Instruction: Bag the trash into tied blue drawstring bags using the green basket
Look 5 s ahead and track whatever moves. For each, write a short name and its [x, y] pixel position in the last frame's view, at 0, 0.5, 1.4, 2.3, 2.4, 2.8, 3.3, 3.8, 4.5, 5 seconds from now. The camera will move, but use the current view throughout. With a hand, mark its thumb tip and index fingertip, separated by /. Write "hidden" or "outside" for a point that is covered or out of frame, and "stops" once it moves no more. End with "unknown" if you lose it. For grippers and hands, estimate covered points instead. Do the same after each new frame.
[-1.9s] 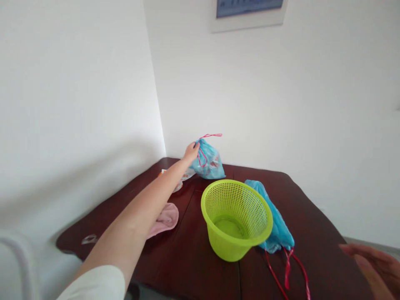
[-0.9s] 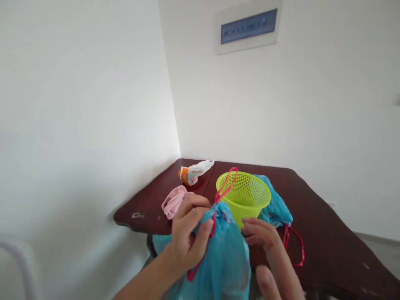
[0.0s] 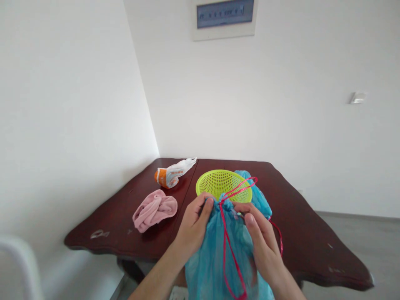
blue trash bag with red drawstring: [224, 254] [219, 236] [215, 244] [217, 267] [217, 270] [217, 266] [219, 269] [221, 269] [219, 266] [220, 263]
left hand: [214, 197]/[215, 210] [231, 179]/[231, 171] [218, 196]/[217, 200] [230, 223]/[234, 223] [228, 219]/[230, 219] [219, 213]/[221, 214] [226, 223]/[227, 225] [224, 227]/[227, 230] [219, 221]/[220, 224] [214, 219]/[216, 217]
right hand: [241, 213]/[234, 210] [232, 178]/[243, 168] [243, 200]/[245, 207] [236, 225]/[232, 238] [238, 225]/[234, 241] [236, 228]/[229, 229] [236, 227]/[228, 221] [232, 233]/[230, 230] [231, 225]/[233, 233] [231, 225]/[236, 236]

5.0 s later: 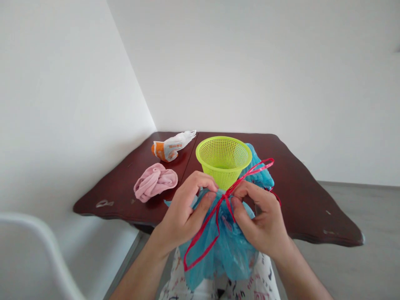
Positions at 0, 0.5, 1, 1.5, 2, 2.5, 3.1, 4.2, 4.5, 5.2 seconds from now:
blue trash bag with red drawstring: [219, 242] [219, 248] [219, 247] [217, 251] [215, 246] [215, 232] [219, 231] [215, 228] [213, 229] [229, 220]
left hand: [213, 195]/[216, 193] [224, 204]/[225, 206] [221, 198]/[225, 200] [229, 215]/[226, 209] [226, 205]/[218, 203] [203, 184]/[200, 190] [207, 188]/[208, 190] [204, 180]/[206, 185] [205, 178]/[206, 185] [175, 162]/[179, 172]
right hand: [234, 201]/[239, 213] [234, 199]/[233, 205] [231, 208]/[230, 206] [230, 212]/[235, 217] [227, 211]/[229, 216] [246, 196]/[251, 208] [264, 199]/[270, 210] [255, 218]/[267, 222] unknown

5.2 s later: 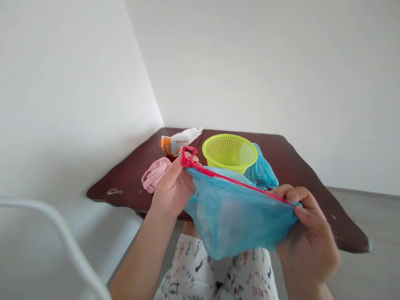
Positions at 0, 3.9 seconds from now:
blue trash bag with red drawstring: [236, 212] [214, 195]
left hand: [186, 155]/[189, 165] [232, 192]/[224, 169]
right hand: [293, 204]/[290, 207] [257, 206]/[260, 176]

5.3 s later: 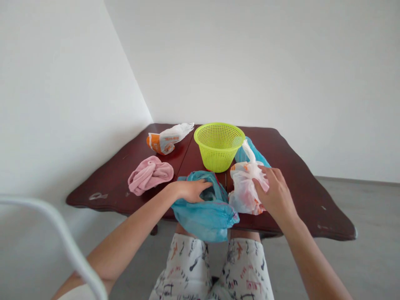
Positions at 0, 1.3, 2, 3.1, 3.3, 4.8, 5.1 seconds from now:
blue trash bag with red drawstring: [203, 208] [199, 195] [199, 201] stops
white plastic shopping bag with red-orange print: [249, 187] [257, 187] [250, 189] [250, 202] [253, 203] [246, 189] [238, 184]
crumpled clear plastic bag with green print: hidden [153, 160] [176, 167] [176, 167] [176, 167] [282, 157] [236, 166]
left hand: [204, 205]/[213, 190] [141, 152]/[143, 152] [228, 187]/[232, 183] [234, 185]/[238, 180] [237, 182]/[235, 182] [226, 169]/[229, 168] [223, 166]/[228, 166]
right hand: [256, 180]/[256, 170] [226, 211]/[215, 193] [260, 183]/[259, 182] [273, 190]/[271, 183] [263, 231]/[262, 225] [267, 172]/[260, 159] [243, 177]/[238, 178]

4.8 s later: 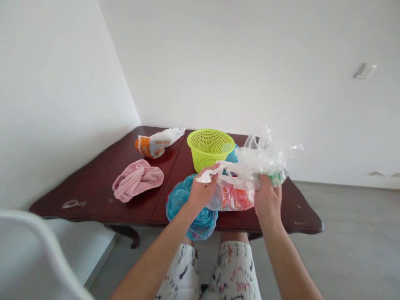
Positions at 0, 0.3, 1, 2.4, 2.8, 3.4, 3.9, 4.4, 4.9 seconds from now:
white plastic shopping bag with red-orange print: [236, 190] [229, 186] [236, 182] [242, 188] [232, 194] [230, 195] [233, 197] [233, 194] [229, 196]
crumpled clear plastic bag with green print: [266, 161] [226, 169] hidden [237, 180] hidden hidden hidden hidden hidden
left hand: [218, 172]/[221, 171] [216, 168]/[220, 169] [213, 178]/[221, 181] [222, 160]/[228, 179] [257, 208]/[251, 167] [241, 170]/[238, 185] [235, 165]/[241, 174] [238, 193]/[245, 190] [235, 194]/[235, 192]
right hand: [254, 174]/[248, 163] [233, 180]/[229, 181] unknown

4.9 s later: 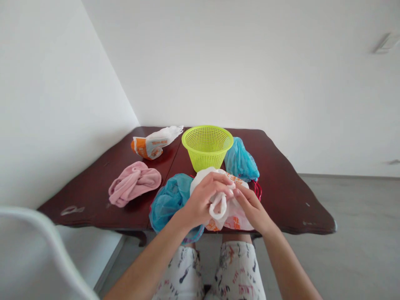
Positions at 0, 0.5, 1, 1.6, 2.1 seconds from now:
white plastic shopping bag with red-orange print: [225, 200] [226, 208] [228, 194] [227, 202] [226, 214]
left hand: [231, 200]/[231, 197] [221, 185]/[225, 173] [189, 178]/[193, 181] [200, 190]/[198, 177] [221, 211]/[224, 182]
right hand: [232, 190]/[224, 198] [227, 180]/[223, 186] [264, 174]/[261, 178] [260, 182]/[257, 179] [215, 208]/[217, 185]

